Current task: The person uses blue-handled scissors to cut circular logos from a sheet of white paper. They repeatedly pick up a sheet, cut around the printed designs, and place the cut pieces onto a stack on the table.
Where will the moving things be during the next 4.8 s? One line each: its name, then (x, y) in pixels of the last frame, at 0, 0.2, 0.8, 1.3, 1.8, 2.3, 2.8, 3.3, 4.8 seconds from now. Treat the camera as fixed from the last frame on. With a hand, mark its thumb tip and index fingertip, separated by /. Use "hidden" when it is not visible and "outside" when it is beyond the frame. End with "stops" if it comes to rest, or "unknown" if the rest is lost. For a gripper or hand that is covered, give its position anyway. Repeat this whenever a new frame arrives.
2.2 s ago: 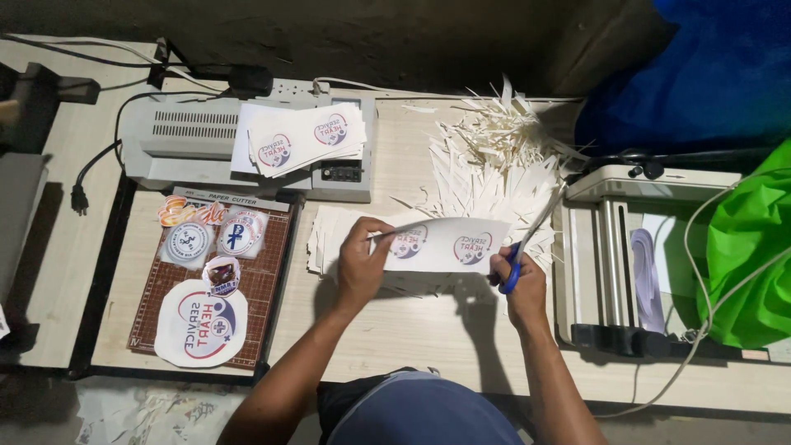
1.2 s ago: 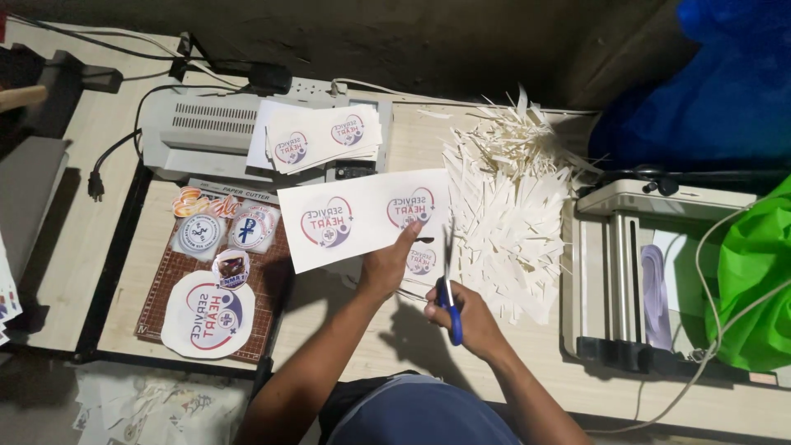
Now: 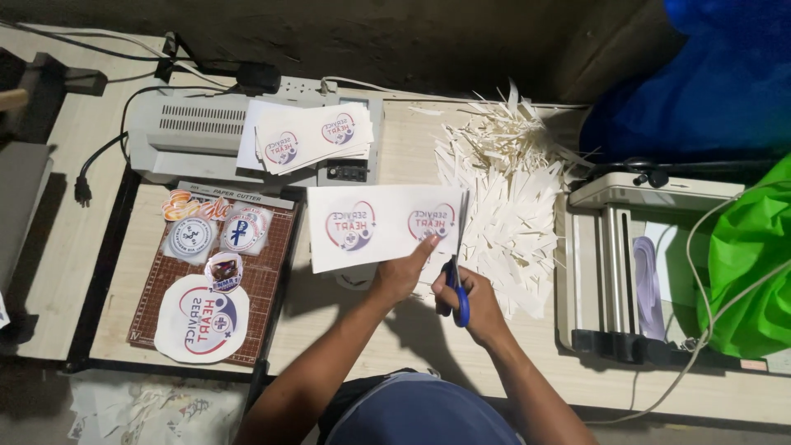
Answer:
blue-handled scissors: (456, 260) (465, 258) (505, 246) (497, 237) (438, 276) (440, 267) (445, 260) (451, 253) (462, 242)
white sheet with two heart logos: (387, 227) (396, 230) (417, 209) (443, 193) (404, 156) (409, 157) (419, 167) (430, 180) (436, 198)
left hand: (434, 238)/(431, 226) (445, 242)/(443, 234) (442, 255)/(443, 246) (442, 250)/(436, 236) (412, 218)/(408, 209) (417, 219)/(412, 212) (423, 230)/(413, 226) (429, 237)/(425, 228) (432, 254)/(431, 245)
right hand: (435, 284)/(438, 293) (441, 282)/(445, 290) (481, 264)/(474, 266) (464, 257)/(468, 257) (420, 307)/(422, 307) (422, 296)/(425, 303) (423, 288)/(429, 295) (429, 281)/(432, 287) (433, 262)/(437, 272)

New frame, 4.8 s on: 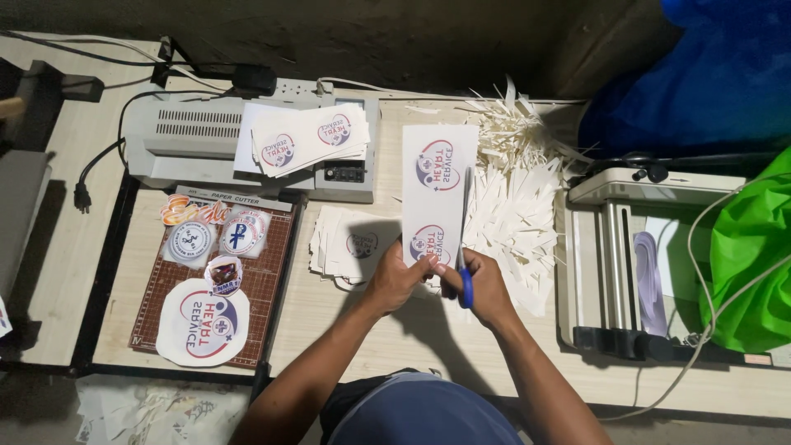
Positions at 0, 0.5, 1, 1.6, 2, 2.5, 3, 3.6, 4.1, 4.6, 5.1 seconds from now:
blue-handled scissors: (463, 244) (475, 228) (487, 224) (531, 221) (479, 238) (436, 280) (438, 272) (463, 260) (465, 256) (487, 239) (442, 278)
white sheet with two heart logos: (436, 199) (448, 216) (452, 222) (433, 226) (381, 237) (365, 222) (366, 222) (399, 228) (403, 222) (431, 210) (398, 184)
left hand: (433, 256)/(432, 246) (442, 270)/(440, 258) (442, 275)/(441, 266) (370, 223)/(381, 208) (433, 253)/(432, 240) (417, 228)/(415, 219) (420, 226)/(422, 217) (447, 246)/(444, 241) (448, 242)/(446, 236) (432, 262)/(441, 249) (402, 222)/(400, 207)
right hand: (434, 264)/(439, 274) (449, 246)/(444, 244) (460, 245)/(461, 251) (494, 243)/(502, 241) (448, 261)/(453, 262) (416, 311)/(420, 310) (418, 299)/(426, 309) (439, 286)/(443, 293) (442, 281)/(447, 290) (457, 266)/(465, 267) (422, 308)/(424, 302)

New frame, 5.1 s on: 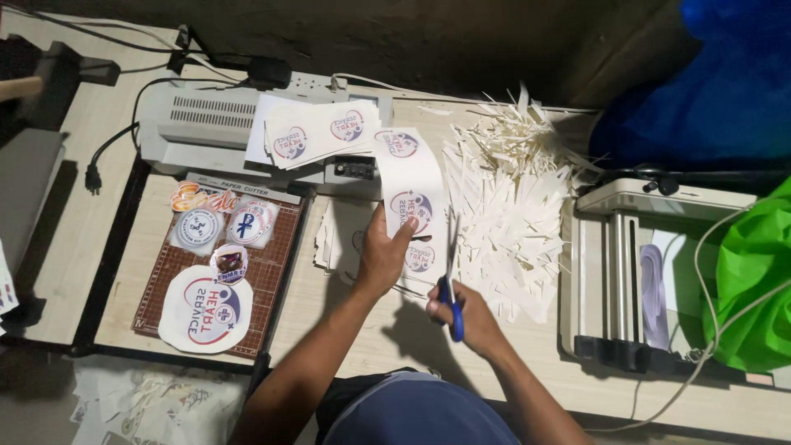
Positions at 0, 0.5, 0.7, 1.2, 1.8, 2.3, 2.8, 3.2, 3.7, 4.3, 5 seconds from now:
blue-handled scissors: (450, 277) (442, 273) (442, 269) (443, 264) (449, 260) (456, 256) (464, 248) (468, 248) (481, 245) (537, 263) (508, 265)
white sheet with two heart logos: (412, 180) (411, 170) (412, 173) (413, 184) (423, 193) (434, 200) (441, 209) (444, 215) (457, 236) (463, 296) (426, 256)
left hand: (415, 219)/(413, 203) (418, 221)/(416, 201) (419, 221)/(416, 201) (420, 230)/(417, 212) (425, 240)/(425, 224) (429, 249)/(430, 230) (435, 260)/(437, 242) (439, 266)/(440, 250) (447, 283)/(449, 267) (431, 327)/(439, 303) (385, 261)/(386, 262)
right hand: (429, 305)/(431, 299) (422, 299)/(427, 303) (422, 297)/(429, 306) (421, 293)/(430, 300) (427, 286)/(435, 297) (433, 281)/(435, 289) (439, 270)/(439, 278) (440, 270)/(442, 279) (455, 265)/(453, 271) (504, 280)/(509, 275) (481, 276)/(482, 281)

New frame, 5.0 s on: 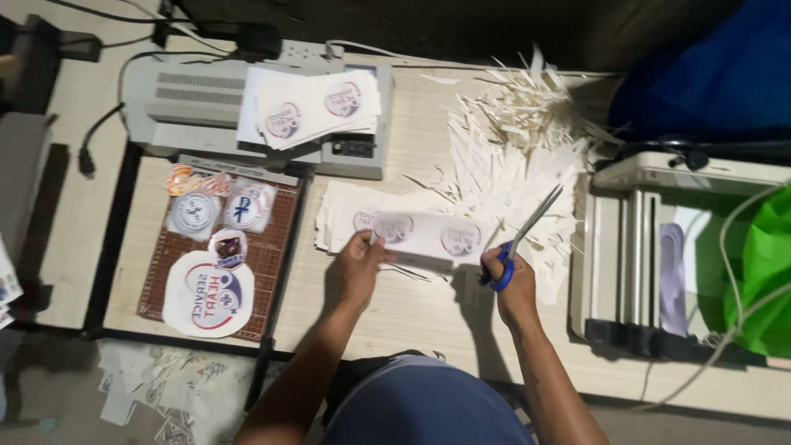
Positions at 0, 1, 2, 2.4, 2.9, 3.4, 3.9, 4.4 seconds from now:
blue-handled scissors: (515, 242) (492, 248) (482, 253) (469, 236) (472, 236) (471, 230) (440, 270) (441, 263)
white sheet with two heart logos: (426, 235) (323, 107) stops
white sheet with two heart logos: (394, 230) (394, 230) (394, 230) (394, 230) (409, 227) (386, 224) (368, 206) (369, 206)
left hand: (383, 240)/(385, 240) (324, 175)/(316, 166) (401, 259)/(408, 233) (401, 260)/(407, 234) (410, 263)/(407, 251) (434, 246)/(432, 237) (422, 216)/(420, 205) (427, 213)/(425, 203)
right hand: (486, 254)/(487, 258) (471, 266)/(468, 269) (459, 271)/(462, 270) (447, 256)/(456, 257) (450, 249)/(455, 254) (446, 250)/(449, 251) (420, 300)/(425, 297) (426, 291)/(427, 293)

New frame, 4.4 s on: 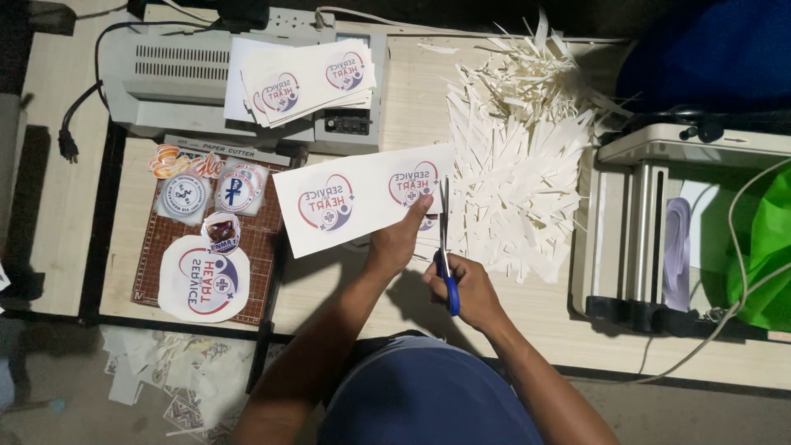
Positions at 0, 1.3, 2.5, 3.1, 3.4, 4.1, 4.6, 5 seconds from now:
blue-handled scissors: (444, 248) (509, 230) (442, 256) (444, 248) (451, 239) (457, 235) (467, 224) (468, 223)
white sheet with two heart logos: (365, 198) (419, 195) (409, 139) (408, 136) (430, 150) (431, 157) (441, 175) (443, 176)
left hand: (428, 198)/(427, 186) (457, 243)/(454, 224) (417, 193)/(410, 180) (421, 193)/(414, 178) (431, 208)/(424, 188) (434, 212)/(426, 192) (440, 229)/(434, 204) (440, 229)/(435, 206)
right hand: (428, 279)/(429, 280) (485, 243)/(480, 240) (420, 288)/(426, 284) (425, 277)/(432, 285) (429, 270)/(433, 273) (432, 262)/(440, 272) (442, 246)/(439, 248) (441, 246)/(439, 244)

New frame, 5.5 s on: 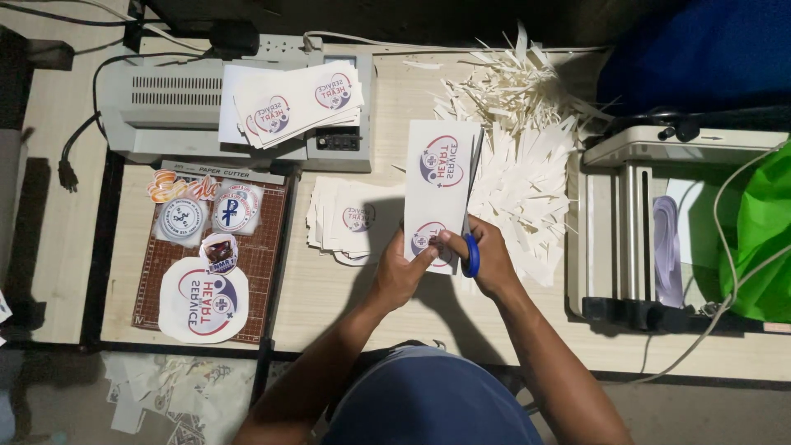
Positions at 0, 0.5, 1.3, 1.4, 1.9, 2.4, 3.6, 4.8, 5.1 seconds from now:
blue-handled scissors: (468, 214) (467, 211) (521, 200) (516, 200) (460, 232) (438, 249) (457, 235) (484, 220) (450, 253)
white sheet with two heart logos: (439, 197) (437, 196) (428, 211) (422, 207) (367, 202) (357, 194) (387, 202) (435, 178) (399, 143)
left hand: (436, 249)/(432, 224) (435, 248)/(432, 225) (327, 199)/(354, 180) (363, 209)/(378, 189) (419, 209)/(417, 200) (416, 197)/(415, 188) (440, 214)/(437, 205) (440, 231)/(434, 215) (414, 201)/(407, 187)
right hand: (443, 232)/(437, 229) (439, 230)/(441, 239) (487, 224)/(490, 225) (481, 225)/(482, 227) (435, 262)/(437, 257) (418, 282)/(423, 282) (435, 264)/(439, 270) (454, 242)/(458, 243) (429, 284)/(432, 277)

